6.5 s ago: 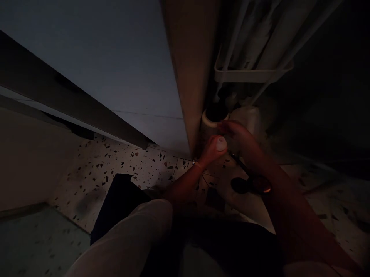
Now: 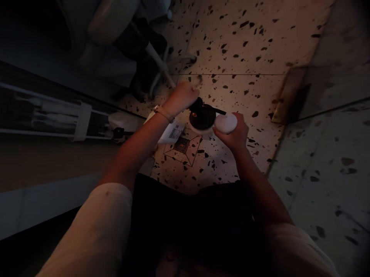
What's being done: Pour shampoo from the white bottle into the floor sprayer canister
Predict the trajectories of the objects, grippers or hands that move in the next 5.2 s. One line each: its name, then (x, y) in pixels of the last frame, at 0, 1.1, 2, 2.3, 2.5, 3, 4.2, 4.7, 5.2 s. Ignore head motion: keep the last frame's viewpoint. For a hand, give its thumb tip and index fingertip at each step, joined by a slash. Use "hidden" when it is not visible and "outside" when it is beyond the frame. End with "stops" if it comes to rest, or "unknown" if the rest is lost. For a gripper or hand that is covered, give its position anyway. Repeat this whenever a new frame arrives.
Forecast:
small white plastic bottle: (225, 124) (226, 133) (228, 128) (225, 125) (226, 126) (226, 129) (227, 127) (224, 124) (225, 127)
left hand: (200, 90)/(196, 95) (225, 102)/(208, 119) (217, 89)/(207, 106) unknown
right hand: (210, 129)/(226, 115) (214, 135)/(222, 127) (214, 133)/(227, 119) (211, 129)/(223, 116) (213, 130)/(223, 118) (213, 131)/(224, 121) (214, 129)/(224, 117) (211, 128)/(221, 116) (213, 129)/(223, 119)

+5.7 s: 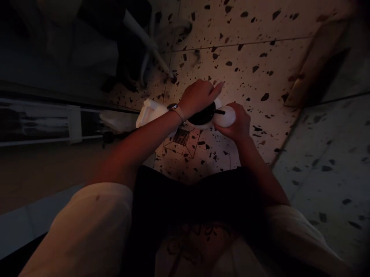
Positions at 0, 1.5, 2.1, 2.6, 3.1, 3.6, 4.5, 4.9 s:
left hand: (221, 84)/(206, 100) (224, 90)/(211, 99) (224, 92)/(212, 103) (223, 94)/(210, 99) (220, 89)/(207, 101) (227, 97)/(213, 107) (225, 92)/(210, 105) (225, 96)/(213, 107)

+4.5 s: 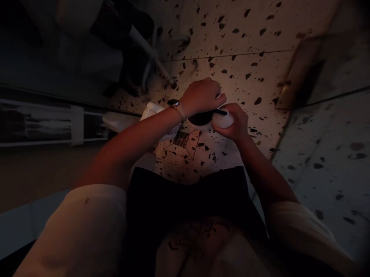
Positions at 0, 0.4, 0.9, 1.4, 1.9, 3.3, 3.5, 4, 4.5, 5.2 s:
right hand: (210, 124)/(216, 111) (215, 123)/(219, 114) (211, 122)/(218, 109) (216, 123)/(220, 114) (210, 120)/(217, 107) (211, 122)/(215, 110) (215, 123)/(219, 113) (215, 127)/(220, 120) (211, 129)/(217, 117) (211, 127)/(216, 117)

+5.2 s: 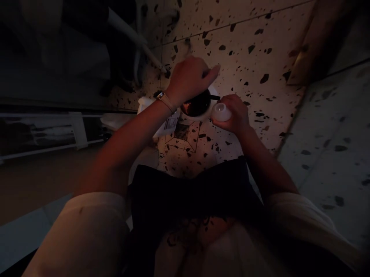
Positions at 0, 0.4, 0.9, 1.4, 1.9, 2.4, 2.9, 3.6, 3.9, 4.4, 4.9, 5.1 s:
small white plastic bottle: (221, 112) (221, 110) (222, 112) (223, 113) (221, 110) (220, 111) (219, 110) (220, 108) (222, 107) (222, 111) (227, 107) (225, 110)
left hand: (221, 66)/(200, 89) (223, 72)/(201, 93) (216, 73)/(197, 87) (216, 74)/(196, 87) (226, 64)/(197, 85) (221, 63)/(195, 85) (224, 62)/(201, 88) (229, 58)/(199, 85) (227, 58)/(197, 85) (222, 63)/(195, 87) (224, 69)/(199, 87) (223, 62)/(194, 84)

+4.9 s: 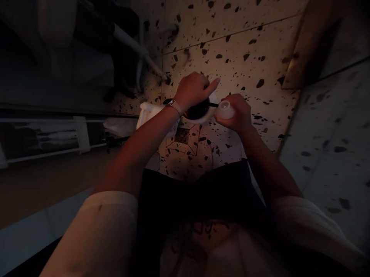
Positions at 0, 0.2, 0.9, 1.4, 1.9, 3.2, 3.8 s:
small white plastic bottle: (225, 110) (224, 113) (221, 115) (220, 116) (221, 112) stops
left hand: (221, 74)/(198, 92) (220, 68)/(194, 89) (227, 66)/(198, 94) (228, 75)/(205, 100) (225, 78)/(206, 101) (229, 62)/(205, 93) (224, 60)/(204, 92)

